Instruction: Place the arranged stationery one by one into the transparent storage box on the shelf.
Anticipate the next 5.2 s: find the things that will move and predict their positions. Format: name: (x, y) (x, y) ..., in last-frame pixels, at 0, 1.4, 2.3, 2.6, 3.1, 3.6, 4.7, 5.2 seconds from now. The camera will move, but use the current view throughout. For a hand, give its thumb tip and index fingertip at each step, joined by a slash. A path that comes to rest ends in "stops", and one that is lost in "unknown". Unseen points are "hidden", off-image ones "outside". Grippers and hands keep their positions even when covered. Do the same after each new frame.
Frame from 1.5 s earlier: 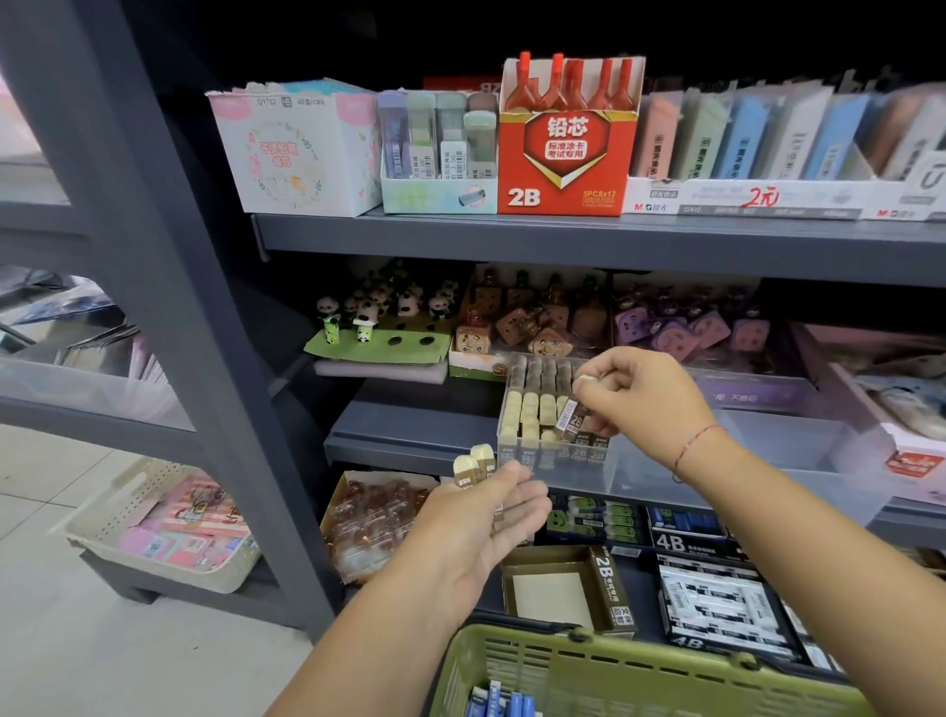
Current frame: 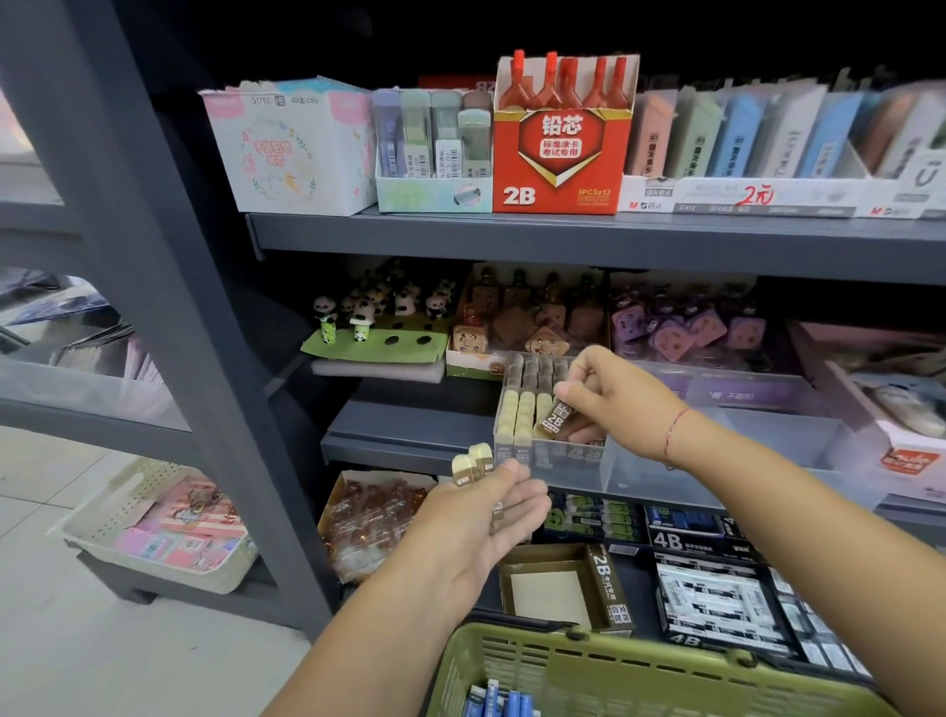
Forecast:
right hand: (553, 383)/(571, 390) (536, 418)/(540, 418) (562, 430)/(541, 422) (563, 433)/(557, 426) (532, 411)/(572, 433) (533, 425)/(577, 430) (562, 436)/(538, 420) (545, 426)/(551, 421)

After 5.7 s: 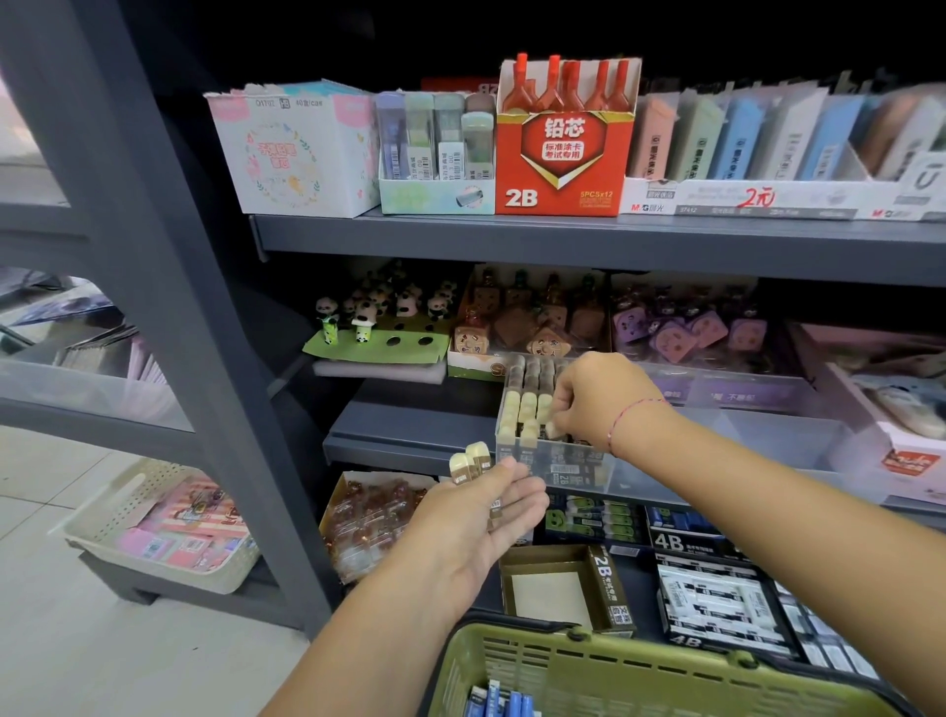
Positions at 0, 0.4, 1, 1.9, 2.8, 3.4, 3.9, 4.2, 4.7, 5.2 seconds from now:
cream 2B eraser in brown sleeve: (479, 457) (480, 456) (481, 457) (474, 455) (474, 452) (474, 456) (529, 458) (593, 401) (561, 432) hidden
cream 2B eraser in brown sleeve: (463, 469) (462, 468) (463, 470) (457, 466) (456, 464) (456, 466) (508, 471) (471, 472) (511, 487) (526, 481)
left hand: (518, 466)/(533, 477) (518, 467)/(533, 477) (521, 468)/(534, 478) (514, 464)/(531, 475) (513, 462)/(530, 473) (513, 462)/(528, 472) (571, 475)/(585, 468) (529, 459)/(529, 481) (519, 460)/(547, 465) (545, 470)/(544, 461)
right hand: (569, 407)/(565, 420) (528, 425)/(552, 429) (561, 408)/(563, 408) (529, 438)/(570, 460) (542, 435)/(553, 440) (551, 412)/(551, 424) (529, 461)/(519, 461) (590, 382)/(597, 385) (558, 429)/(559, 421) (551, 420)/(559, 427)

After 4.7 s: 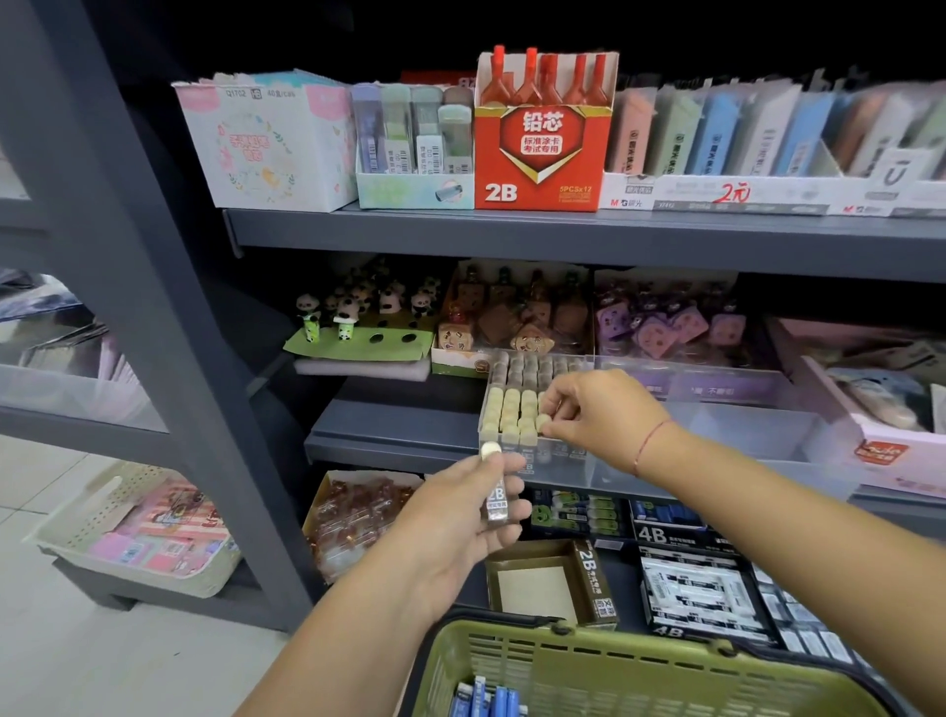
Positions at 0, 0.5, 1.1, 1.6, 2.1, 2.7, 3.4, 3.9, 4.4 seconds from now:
cream 2B eraser in brown sleeve: (494, 483) (508, 477) (556, 420) (563, 420) (562, 414) (546, 422) hidden hidden hidden
left hand: (501, 456)/(529, 461) (527, 466)/(527, 457) (536, 449)/(529, 420) (549, 487)/(521, 408) (550, 486)/(523, 408) (550, 489)/(522, 409) (480, 585)/(444, 523) (439, 659)/(419, 643) (441, 660)/(416, 649)
right hand: (540, 424)/(542, 417) (534, 416)/(542, 423) (552, 407)/(551, 405) (560, 396)/(560, 404) (557, 385)/(562, 395) (535, 425)/(541, 420) (578, 499)/(569, 477) outside (456, 680)/(515, 715)

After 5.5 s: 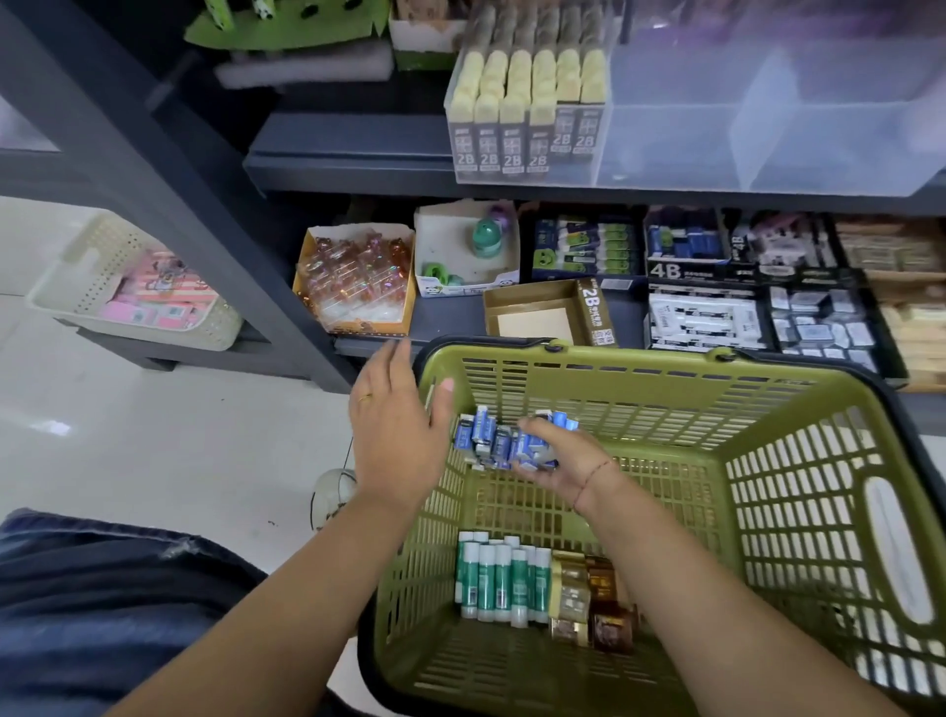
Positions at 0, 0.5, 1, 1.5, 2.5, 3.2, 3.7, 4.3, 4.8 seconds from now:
bunch of blue and white erasers: (542, 441) (647, 290) (653, 83) outside (544, 24) (542, 23) (547, 49) (555, 55) (534, 59)
small blue and white eraser: hidden hidden hidden hidden (732, 46) (615, 106) (614, 107) hidden hidden
small blue and white eraser: hidden hidden hidden hidden hidden hidden hidden (576, 113) outside
left hand: (453, 372)/(415, 338) (614, 195)/(665, 243) (648, 78)/(678, 91) (648, 61)/(678, 84) (575, 21)/(574, 63) (567, 29)/(565, 73) (564, 46)/(563, 87) (569, 65)/(581, 76) (564, 43)/(570, 90)
right hand: (512, 423)/(529, 424) (605, 215)/(554, 287) (689, 37)/(581, 59) (658, 51)/outside (678, 30)/(719, 6) (629, 71)/(630, 67) (648, 85)/(625, 87) (559, 156)/(568, 72) outside

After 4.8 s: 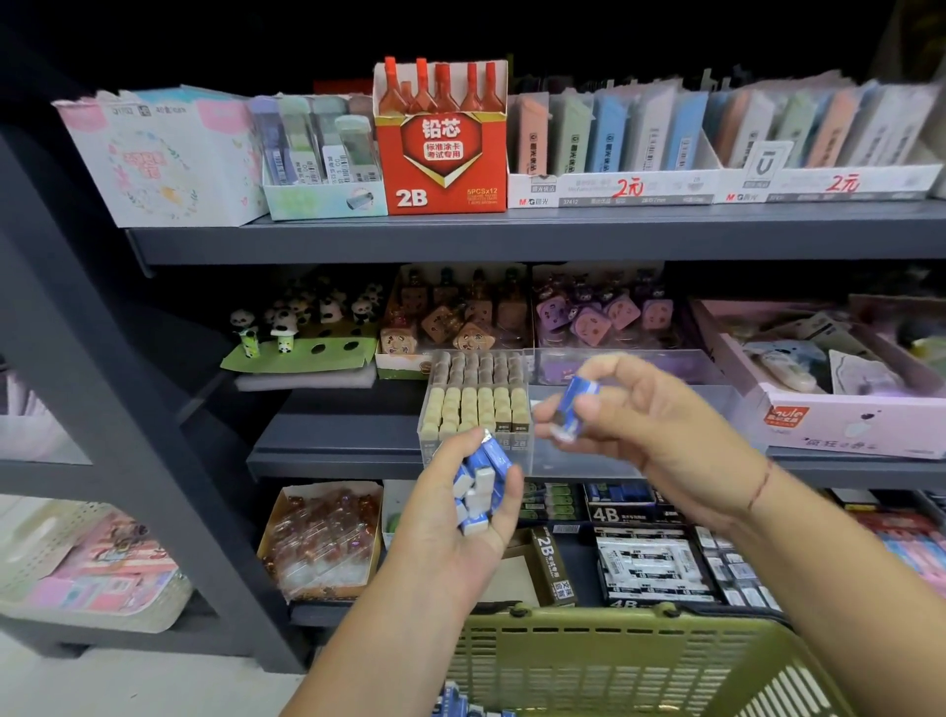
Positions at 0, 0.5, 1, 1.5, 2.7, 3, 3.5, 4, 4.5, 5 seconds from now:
bunch of blue and white erasers: (479, 482) (485, 483) (485, 484) (489, 487) (494, 495) (495, 496) (501, 492) (499, 501) stops
small blue and white eraser: (572, 408) (571, 404) (552, 415) hidden (557, 412) stops
small blue and white eraser: hidden hidden hidden (507, 455) (569, 414) stops
small blue and white eraser: hidden hidden hidden hidden hidden hidden (511, 458) (584, 385) (591, 410) (583, 414)
left hand: (496, 423)/(504, 438) (503, 423)/(506, 437) (501, 425)/(504, 438) (506, 426)/(514, 432) (512, 431)/(522, 442) (512, 431)/(523, 444) (513, 426)/(531, 434) (517, 434)/(529, 453) (524, 441)/(535, 456) (525, 441)/(536, 456)
right hand: (571, 400)/(575, 385) (585, 406)/(579, 408) (571, 405)/(563, 411) (514, 436)/(507, 420) (568, 410)/(574, 401) (569, 404)/(577, 408) (500, 487)/(492, 447) (590, 404)/(586, 377) (590, 404)/(584, 392) (578, 399)/(590, 390)

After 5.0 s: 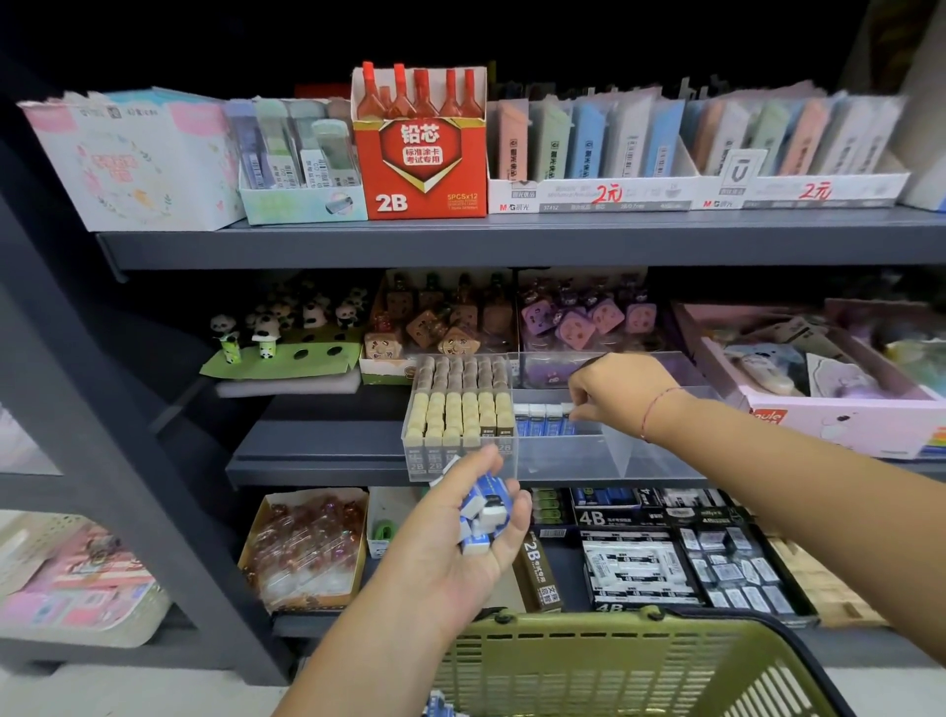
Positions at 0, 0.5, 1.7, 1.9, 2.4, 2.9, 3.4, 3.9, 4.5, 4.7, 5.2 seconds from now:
small blue and white eraser: hidden (501, 483) (587, 418) stops
small blue and white eraser: hidden hidden hidden hidden (515, 481) (518, 478) (532, 421) (524, 421) stops
small blue and white eraser: hidden hidden hidden hidden hidden hidden hidden hidden (507, 484) (514, 459) (552, 408)
left hand: (505, 446)/(518, 461) (498, 434)/(528, 449) (508, 446)/(532, 459) (509, 446)/(534, 459) (515, 447)/(543, 442) (511, 449)/(538, 446) (503, 452)/(524, 455) (500, 450)/(523, 456) (507, 457)/(528, 452) (501, 452)/(520, 447) (491, 446)/(511, 446)
right hand: (562, 404)/(574, 394) (498, 527)/(484, 457) (582, 410)/(594, 400) (580, 411)/(601, 392) (510, 506)/(497, 448) (516, 493)/(505, 462) (529, 421)/(533, 415) (529, 415)/(530, 417) (499, 507)/(504, 488) (504, 474)/(511, 461) (558, 406)/(552, 392)

